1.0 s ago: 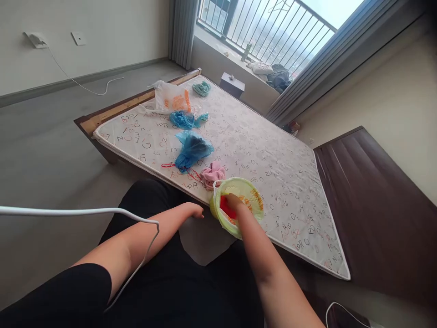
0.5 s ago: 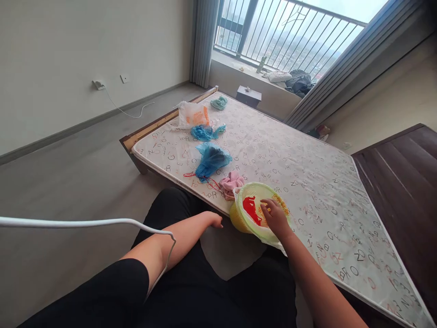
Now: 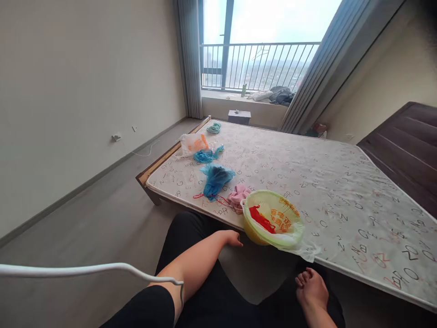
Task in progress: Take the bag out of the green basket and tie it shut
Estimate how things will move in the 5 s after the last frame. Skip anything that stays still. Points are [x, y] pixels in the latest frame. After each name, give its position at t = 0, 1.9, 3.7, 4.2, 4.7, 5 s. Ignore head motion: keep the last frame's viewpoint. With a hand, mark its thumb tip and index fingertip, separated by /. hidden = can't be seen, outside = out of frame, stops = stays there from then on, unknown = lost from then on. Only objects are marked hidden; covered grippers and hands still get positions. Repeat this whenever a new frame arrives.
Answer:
right hand: [306, 266]/[306, 271] [258, 260]/[256, 258] [259, 266]/[255, 255] [262, 257]/[261, 261] [298, 248]/[291, 244] [293, 247]/[288, 247]

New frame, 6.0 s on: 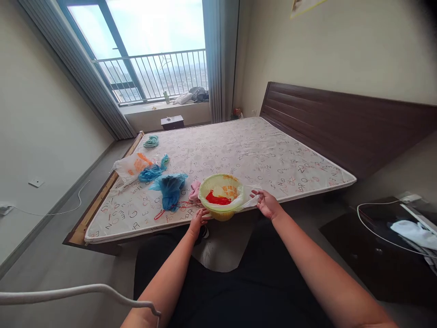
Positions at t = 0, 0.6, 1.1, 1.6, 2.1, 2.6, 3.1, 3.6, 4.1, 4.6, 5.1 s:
green plastic basket: [221, 198] [225, 199] [228, 226] [213, 217] [218, 208] [219, 198] [220, 193] stops
white plastic bag with red contents: [223, 195] [225, 198] [227, 225] [222, 221] [216, 205] [214, 197] [217, 194] [222, 186] [221, 185] [224, 188] [226, 191]
left hand: [203, 207]/[207, 209] [203, 207]/[207, 209] [199, 204]/[198, 206] [244, 229]/[244, 229] [182, 195]/[179, 188] [186, 199]/[173, 187] [185, 183]/[186, 180] [182, 178]/[191, 177] [177, 177]/[180, 176] [219, 168]/[222, 165] [222, 180]/[225, 174]
right hand: [257, 192]/[258, 192] [239, 200]/[241, 200] [249, 218]/[243, 210] [233, 216]/[234, 212] [235, 195]/[232, 191] [231, 184]/[231, 182] [234, 178]/[235, 177] [259, 156]/[262, 155] [259, 156]/[264, 155] [220, 167]/[219, 164] [226, 159]/[229, 161]

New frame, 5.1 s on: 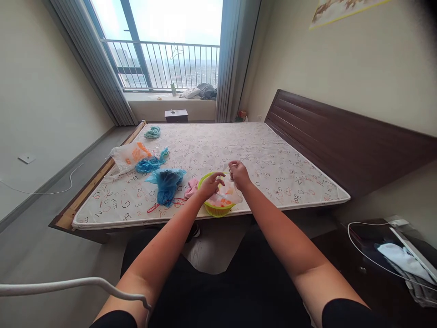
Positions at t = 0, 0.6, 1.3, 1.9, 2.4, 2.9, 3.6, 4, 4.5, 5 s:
green plastic basket: [219, 197] [219, 197] [219, 197] [219, 197] [219, 197] [219, 197] [219, 197] [219, 197] [214, 196] [211, 199]
white plastic bag with red contents: [224, 194] [223, 196] [224, 196] [221, 197] [221, 199] [222, 200] [221, 194] [218, 192] [214, 194] [172, 178]
left hand: [222, 182]/[226, 177] [230, 183]/[223, 189] [227, 185]/[224, 191] [220, 180]/[217, 180] [224, 189]/[224, 189] [220, 191]/[224, 189] [212, 203]/[215, 204] [201, 215]/[203, 217] [207, 219]/[207, 211] [209, 220]/[202, 201]
right hand: [229, 162]/[231, 164] [222, 169]/[223, 168] [226, 178]/[223, 178] [223, 185]/[219, 184] [221, 190]/[218, 184] [218, 190]/[217, 189] [232, 175]/[236, 177] [244, 174]/[249, 177] [223, 194]/[223, 191] [183, 170]/[186, 170]

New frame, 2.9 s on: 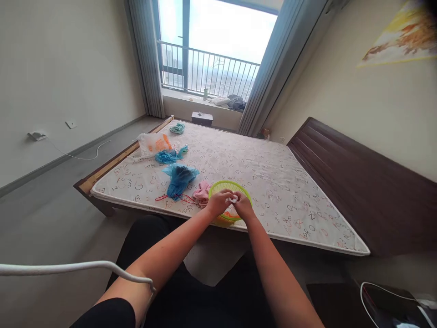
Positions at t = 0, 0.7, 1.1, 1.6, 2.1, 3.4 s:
green plastic basket: [229, 202] [229, 202] [229, 202] [225, 203] [220, 205] [231, 202]
white plastic bag with red contents: [231, 209] [231, 203] [228, 200] [224, 201] [189, 174] [148, 166]
left hand: [231, 199]/[235, 199] [220, 209]/[222, 211] [206, 217]/[207, 219] [210, 223]/[212, 216] [212, 225]/[209, 204] [201, 230]/[200, 229]
right hand: [229, 198]/[228, 197] [246, 187]/[249, 190] [258, 190]/[262, 194] [232, 203]/[233, 200] [202, 170]/[204, 170] [193, 190]/[193, 191]

